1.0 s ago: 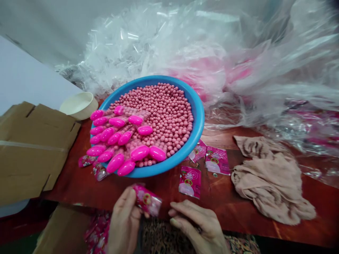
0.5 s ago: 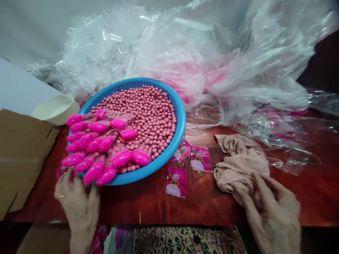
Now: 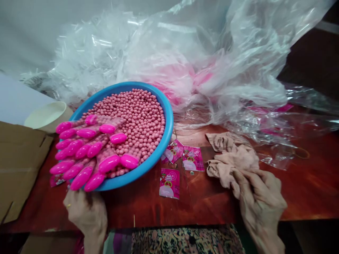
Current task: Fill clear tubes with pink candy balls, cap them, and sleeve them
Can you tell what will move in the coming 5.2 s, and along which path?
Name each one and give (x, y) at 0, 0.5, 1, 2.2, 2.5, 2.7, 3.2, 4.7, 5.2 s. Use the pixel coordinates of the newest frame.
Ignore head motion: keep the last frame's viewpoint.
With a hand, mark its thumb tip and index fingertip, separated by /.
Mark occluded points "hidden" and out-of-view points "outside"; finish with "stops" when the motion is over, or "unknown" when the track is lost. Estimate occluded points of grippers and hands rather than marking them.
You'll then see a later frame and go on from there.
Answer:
pink printed sleeve packet: (169, 183) (169, 183) (171, 183) (177, 187) (179, 188) (178, 192) (150, 209) (173, 182) (173, 179)
left hand: (100, 185)/(98, 185) (225, 186)/(230, 171) (163, 172)/(168, 165) (182, 182)/(176, 183) (180, 184)/(175, 177) (180, 186)/(174, 182) (127, 208)/(136, 210) (157, 170)/(160, 163) (167, 168)/(168, 166)
right hand: (237, 173)/(235, 173) (245, 180)/(237, 176) (193, 190)/(189, 182) (188, 194)/(186, 211) (193, 193)/(190, 212) (193, 198)/(186, 211) (144, 134)/(138, 134) unknown

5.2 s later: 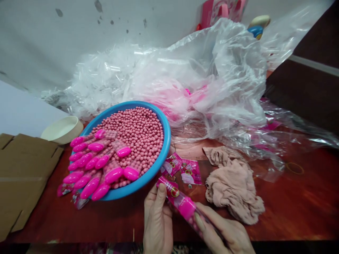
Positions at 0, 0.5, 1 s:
left hand: (164, 180)/(166, 178) (167, 181)/(167, 181) (176, 196)/(173, 188)

